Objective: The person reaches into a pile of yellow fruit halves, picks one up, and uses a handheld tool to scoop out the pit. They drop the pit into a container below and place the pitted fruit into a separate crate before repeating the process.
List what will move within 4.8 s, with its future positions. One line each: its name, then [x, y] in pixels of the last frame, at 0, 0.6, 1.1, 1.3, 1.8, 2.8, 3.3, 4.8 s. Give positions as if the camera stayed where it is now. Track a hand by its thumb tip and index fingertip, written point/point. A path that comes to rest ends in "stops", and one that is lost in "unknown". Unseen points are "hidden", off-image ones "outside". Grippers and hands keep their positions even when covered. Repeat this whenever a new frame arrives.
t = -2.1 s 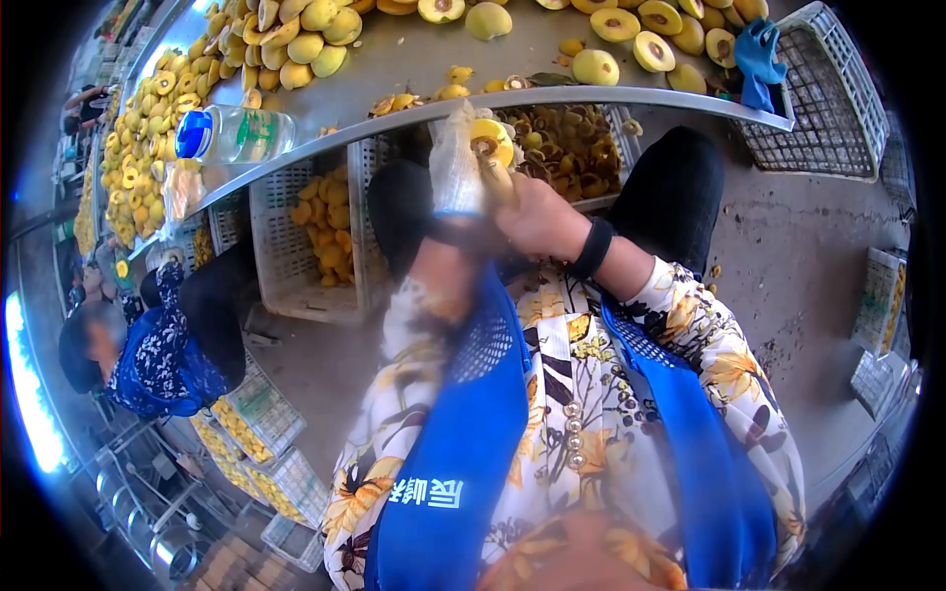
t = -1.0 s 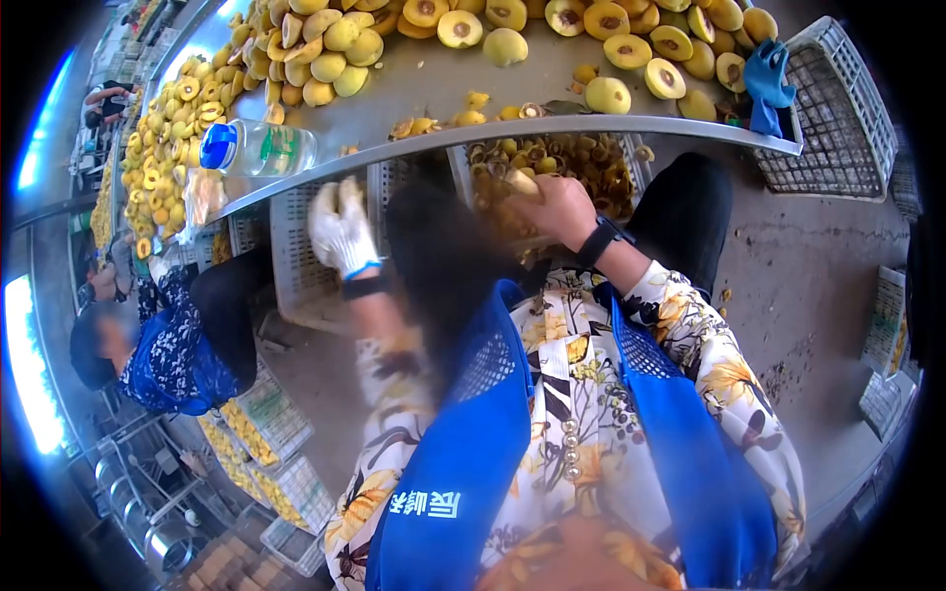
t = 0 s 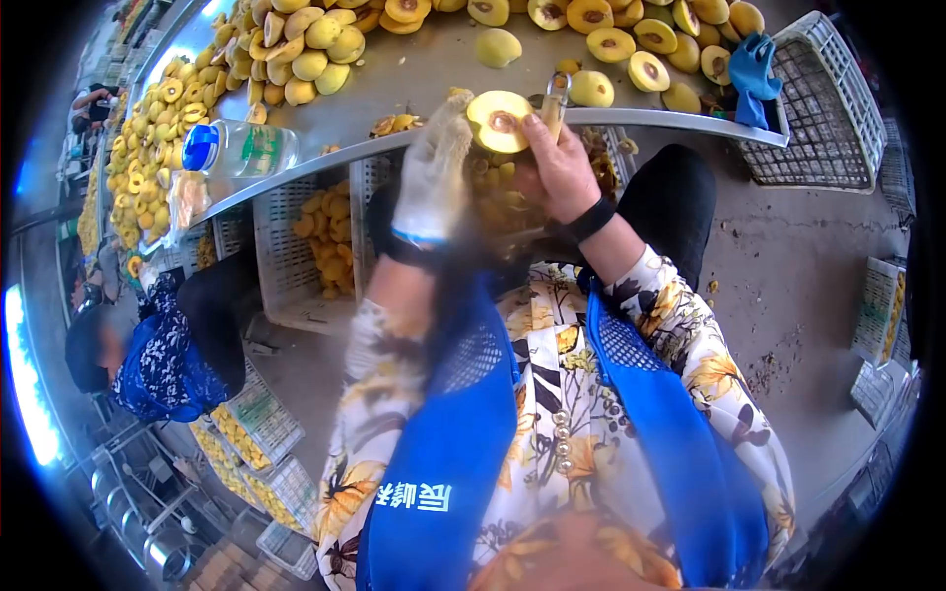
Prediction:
wooden-handled pitting tool: [554, 106] [496, 174] [497, 191] [498, 183] [499, 199] [499, 199] [517, 183] [601, 156]
yellow peach half: [500, 121] [473, 165] [469, 182] [481, 171] [476, 188] [500, 171] [425, 173] hidden
greenish-yellow peach half: [498, 47] [498, 47] [498, 47] [498, 47] [498, 47] [498, 47] [498, 47] [527, 46]
left hand: [479, 130]/[466, 108] [420, 139]/[464, 130] [440, 126]/[483, 145] [438, 133]/[478, 136] [461, 123]/[494, 153] [480, 135]/[493, 142] [386, 138]/[431, 141] [540, 59]/[532, 39]
right hand: [523, 124]/[510, 123] [499, 204]/[515, 184] [505, 214]/[523, 205] [505, 210]/[524, 200] [507, 224]/[520, 214] [492, 233]/[493, 227] [504, 199]/[509, 189] [588, 179]/[602, 162]

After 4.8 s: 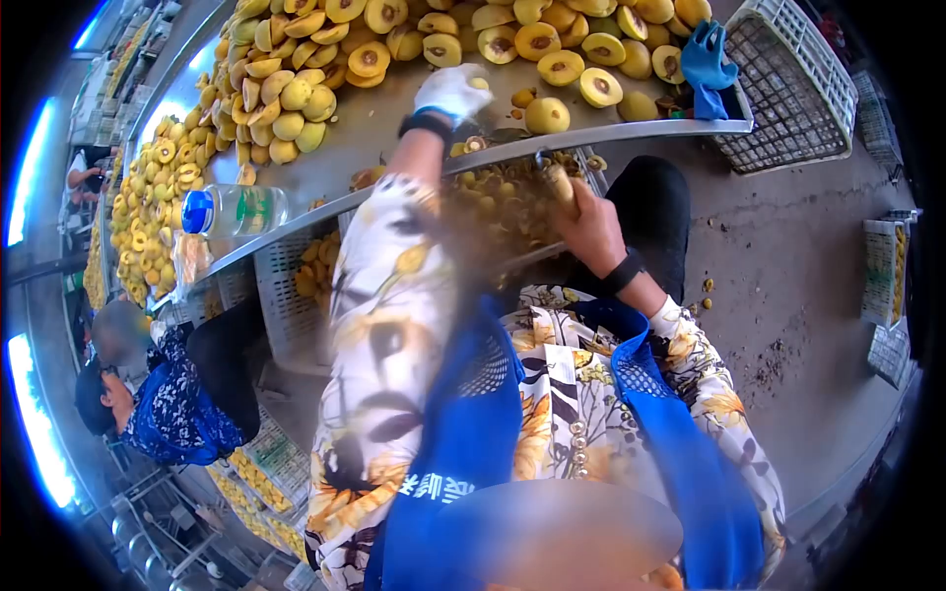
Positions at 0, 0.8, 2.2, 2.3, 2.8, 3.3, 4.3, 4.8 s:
wooden-handled pitting tool: [557, 180] [484, 213] [464, 242] [468, 243] [494, 212] [519, 182] [476, 208] [474, 225]
greenish-yellow peach half: [476, 86] [456, 208] [440, 207] [362, 227] hidden hidden hidden hidden
yellow peach half: [547, 115] [547, 115] [547, 115] [547, 115] [547, 112] [446, 127] [463, 190] [464, 188]
left hand: [491, 95]/[483, 77] [425, 192]/[459, 183] [400, 187]/[426, 187] [342, 208]/[366, 204] [563, 115]/[538, 103] [415, 119]/[453, 121] [440, 157]/[465, 163] [438, 160]/[452, 168]
right hand: [547, 204]/[559, 186] [495, 237]/[507, 224] [470, 280]/[472, 283] [475, 280]/[478, 282] [506, 249]/[518, 245] [517, 207]/[531, 199] [490, 234]/[500, 222] [470, 246]/[482, 238]

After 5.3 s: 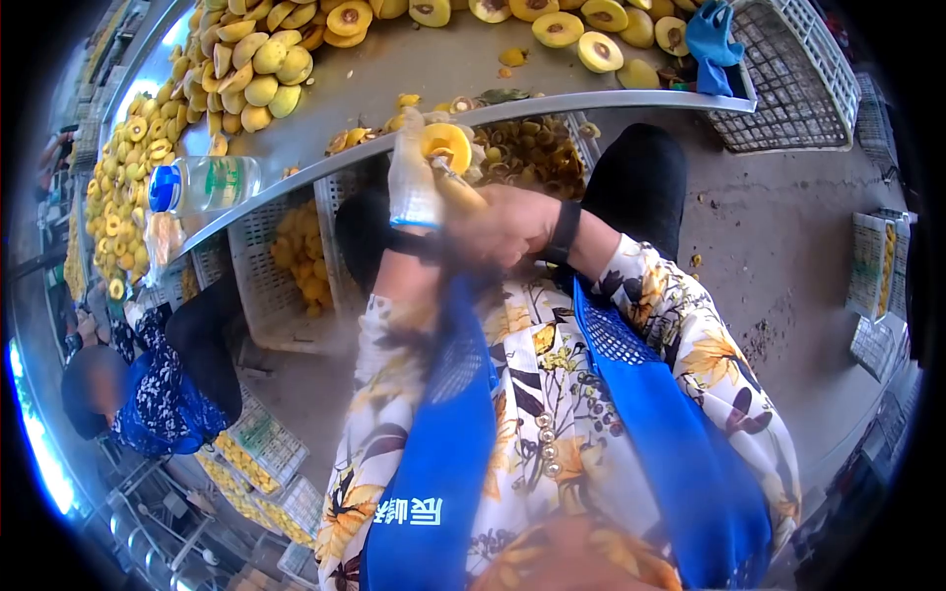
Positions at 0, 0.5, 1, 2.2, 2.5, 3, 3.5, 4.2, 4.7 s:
wooden-handled pitting tool: [457, 188] [574, 48] [526, 52] [487, 170] [478, 179] [464, 199] [455, 201] [387, 129] [383, 174]
yellow peach half: [599, 53] [597, 45] [517, 70] [472, 144] [459, 150] [461, 164] [450, 149] [352, 189] [378, 203]
left hand: [407, 114]/[445, 123] [237, 244]/[229, 254] [428, 105]/[466, 94] [456, 128]/[463, 115] [435, 112]/[465, 121] [431, 119]/[470, 132] [401, 126]/[440, 128] [307, 180]/[330, 165] [355, 198]/[357, 185]
right hand: [461, 233]/[459, 234] [575, 79]/[592, 56] [505, 92]/[537, 57] [494, 206]/[508, 193] [477, 214]/[488, 198] [458, 240]/[462, 240] [456, 246]/[453, 245] [388, 175]/[392, 146] [385, 213]/[397, 214]

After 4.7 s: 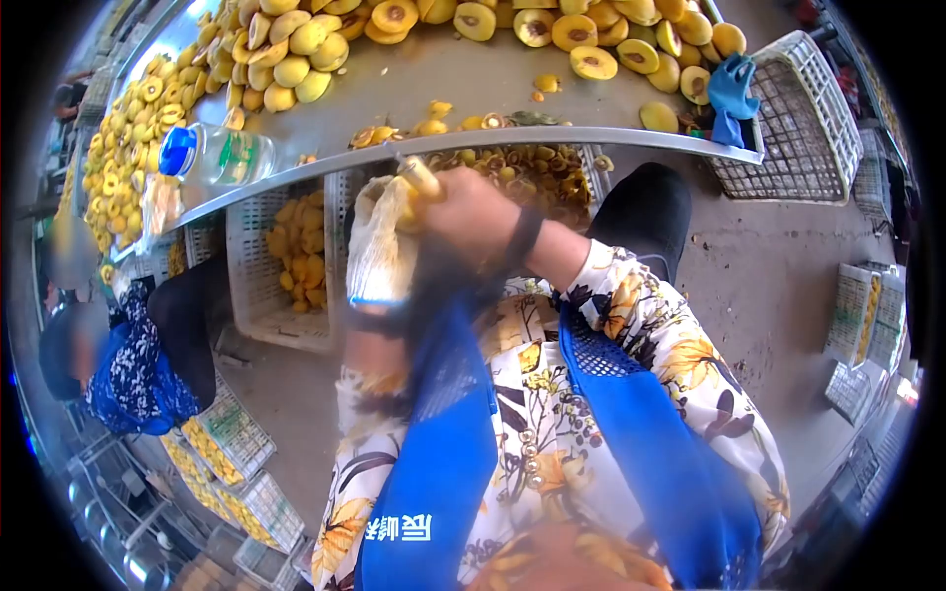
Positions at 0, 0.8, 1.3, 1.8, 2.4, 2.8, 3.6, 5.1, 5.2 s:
wooden-handled pitting tool: [417, 176] [494, 133] [545, 109] [500, 193] [496, 204] [491, 212] [506, 219] [533, 130] [516, 158]
yellow peach half: [593, 62] [583, 58] [522, 124] [469, 180] [475, 187] [467, 189] [290, 225] hidden hidden
yellow peach half: [475, 21] [475, 21] [475, 21] [475, 21] [475, 21] [475, 21] [475, 21] [472, 150] [470, 152]
left hand: [385, 195]/[387, 183] [337, 221]/[327, 210] [501, 134]/[499, 101] [416, 145]/[455, 146] [428, 146]/[471, 159] [438, 146]/[470, 158] [269, 196]/[273, 196] [428, 126]/[479, 126] [430, 131]/[478, 127]
right hand: [414, 216]/[425, 218] [576, 73]/[591, 56] [524, 135]/[536, 132] [503, 219]/[524, 206] [505, 233]/[521, 223] [493, 240]/[507, 235] [497, 245]/[507, 233] [532, 163]/[548, 152] [519, 189]/[538, 178]

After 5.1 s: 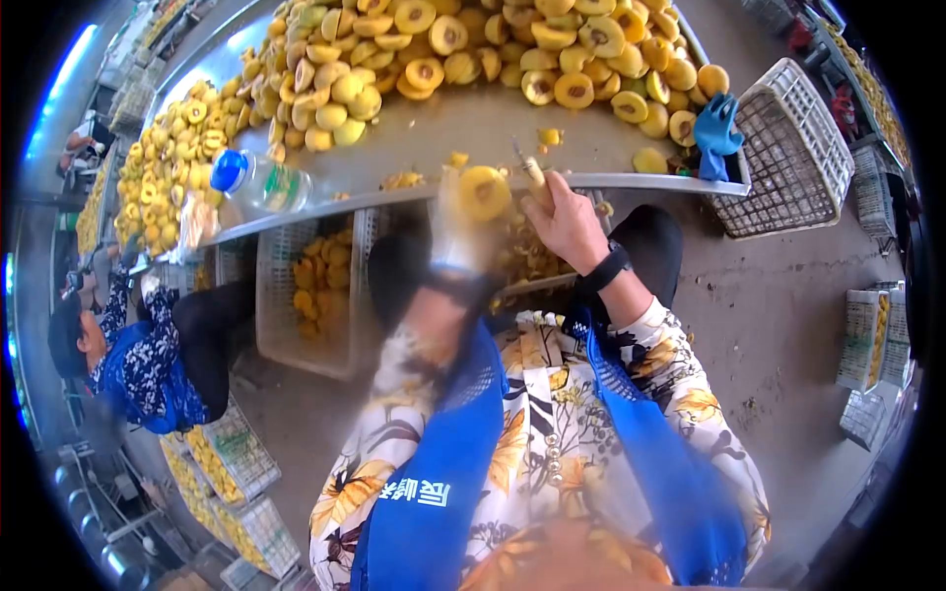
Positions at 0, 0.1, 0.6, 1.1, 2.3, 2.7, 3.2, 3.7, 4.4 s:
wooden-handled pitting tool: [532, 174] [518, 198] [514, 208] [497, 226] [480, 236] [481, 238] [480, 248] [477, 253] [487, 231]
yellow peach half: [483, 192] [481, 194] [488, 198] [476, 212] [471, 212] [476, 214] [476, 216] [481, 219] [429, 210]
left hand: [447, 170]/[489, 172] [448, 174]/[487, 172] [473, 189]/[490, 175] [462, 187]/[469, 185] [450, 188]/[464, 190] [466, 179]/[475, 189] [452, 182]/[470, 190] [469, 181]/[484, 191] [385, 193]/[423, 186]
right hand: [531, 201]/[545, 193] [520, 224]/[536, 215] [527, 248]/[539, 238] [515, 265]/[523, 252] [493, 275]/[498, 261] [493, 273]/[494, 264] [487, 277]/[491, 271] [480, 277]/[484, 271] [479, 264]/[475, 255]

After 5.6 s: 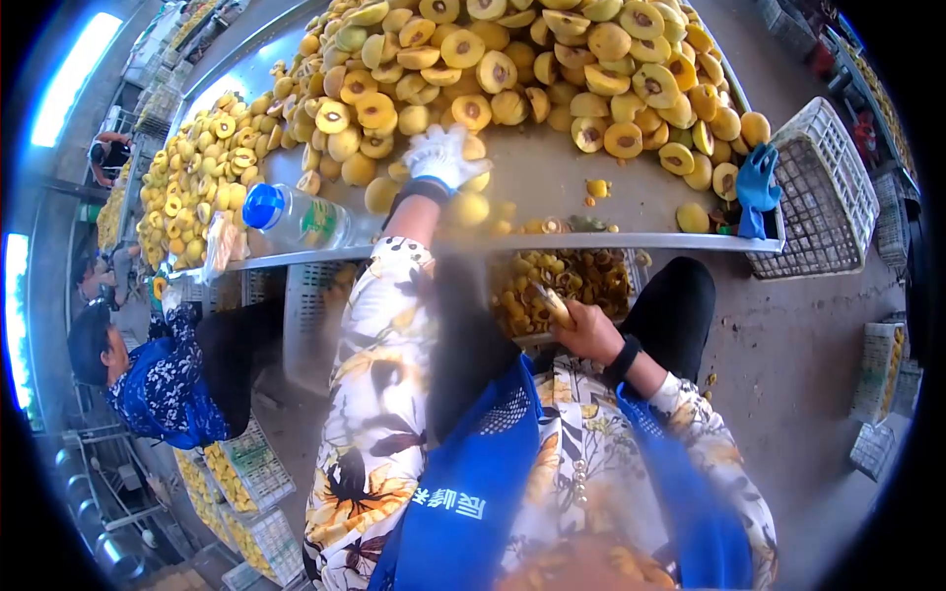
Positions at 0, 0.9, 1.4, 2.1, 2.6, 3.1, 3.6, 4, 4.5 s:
wooden-handled pitting tool: [554, 306] [662, 224] [669, 277] [578, 251] [567, 279] [555, 287] [552, 296] [541, 298] [535, 314]
yellow peach half: hidden [596, 168] [593, 155] [532, 256] [548, 265] [545, 272] [548, 279] [539, 277] [533, 280]
left hand: [486, 167]/[458, 134] [607, 213]/[591, 189] [617, 175]/[605, 164] [502, 240]/[538, 238] [520, 250]/[540, 238] [525, 247]/[538, 244] [533, 250]/[547, 248] [515, 251]/[533, 248] [496, 242]/[528, 260]
right hand: [553, 327]/[564, 320] [645, 240]/[657, 230] [655, 291]/[664, 271] [570, 272]/[586, 260] [563, 304]/[579, 298] [555, 318]/[570, 309] [549, 323]/[567, 316] [537, 320]/[546, 315] [532, 347]/[533, 343]

